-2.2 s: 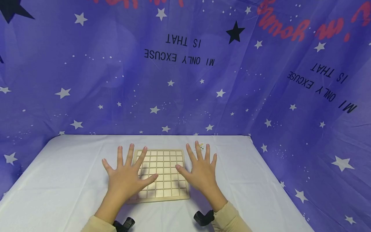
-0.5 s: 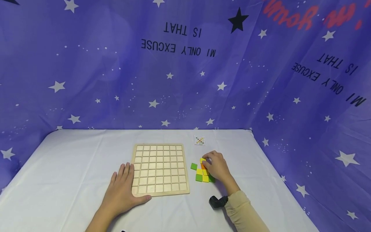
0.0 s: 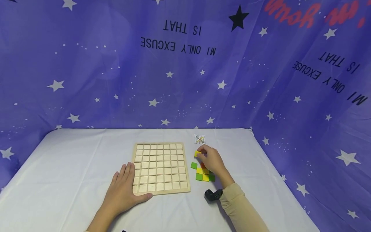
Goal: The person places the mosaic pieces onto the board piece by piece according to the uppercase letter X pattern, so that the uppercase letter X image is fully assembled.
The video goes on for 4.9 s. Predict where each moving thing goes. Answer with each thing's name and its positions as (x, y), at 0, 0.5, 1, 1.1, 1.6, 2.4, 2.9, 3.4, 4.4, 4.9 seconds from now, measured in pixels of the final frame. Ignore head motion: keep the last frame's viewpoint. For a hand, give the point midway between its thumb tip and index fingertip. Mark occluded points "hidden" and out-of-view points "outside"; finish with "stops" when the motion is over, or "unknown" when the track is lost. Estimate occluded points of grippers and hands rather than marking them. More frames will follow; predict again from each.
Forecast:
yellow square tile: (197, 154) (176, 150) stops
yellow square tile: (199, 171) hidden hidden hidden hidden (199, 169) (200, 167) (201, 162) (168, 155) (166, 157)
right hand: (196, 154) (175, 150) (171, 151) (171, 151) (177, 152) (197, 169) (198, 168) (198, 164) (164, 157) (165, 159)

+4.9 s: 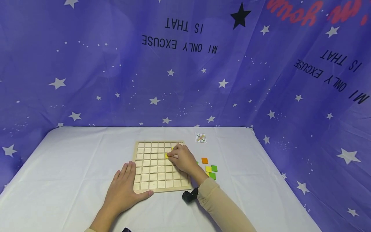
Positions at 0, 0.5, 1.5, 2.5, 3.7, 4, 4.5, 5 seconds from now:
orange square tile: (205, 160) (203, 159) (200, 155) (161, 160) stops
right hand: (166, 157) (188, 156) (197, 156) (159, 161) (172, 163) (191, 163) (205, 169) (203, 165)

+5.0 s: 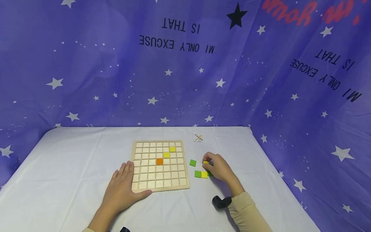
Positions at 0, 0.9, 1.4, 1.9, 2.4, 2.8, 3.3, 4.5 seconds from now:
yellow square tile: (206, 163) (157, 164) (152, 166) stops
right hand: (201, 164) (152, 166) (146, 168) (147, 168) (147, 169) (148, 172) (168, 169) (200, 170)

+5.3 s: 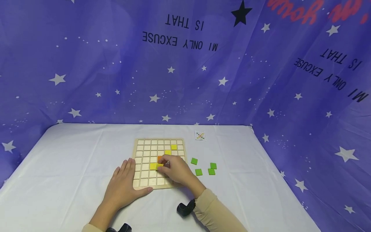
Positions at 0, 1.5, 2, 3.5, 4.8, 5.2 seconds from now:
yellow square tile: (159, 166) (144, 174) stops
green square tile: (194, 161) (194, 161) (194, 161) (185, 153) (147, 147) (147, 147)
right hand: (156, 168) (141, 178) (158, 164) (184, 154) (145, 147) (145, 147)

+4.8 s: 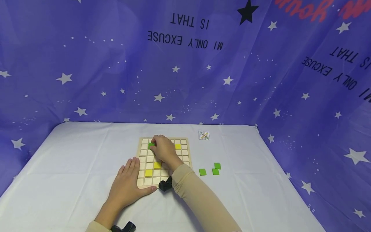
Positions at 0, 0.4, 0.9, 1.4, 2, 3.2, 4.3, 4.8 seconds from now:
green square tile: (217, 166) (217, 166) (217, 166) (217, 166) hidden (191, 152) (158, 150) (157, 152)
right hand: (149, 146) (149, 146) (150, 148) (171, 148) (210, 161) (189, 153) (154, 152) (155, 152)

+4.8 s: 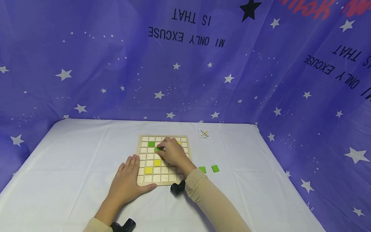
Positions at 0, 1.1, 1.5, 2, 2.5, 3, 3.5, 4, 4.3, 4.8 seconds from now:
green square tile: (203, 169) (203, 169) (203, 169) (198, 163) (178, 161) (172, 162) stops
right hand: (155, 150) (194, 159) (201, 170) (196, 165) (176, 162) (169, 163) (172, 164) (200, 166) (212, 170) (209, 169)

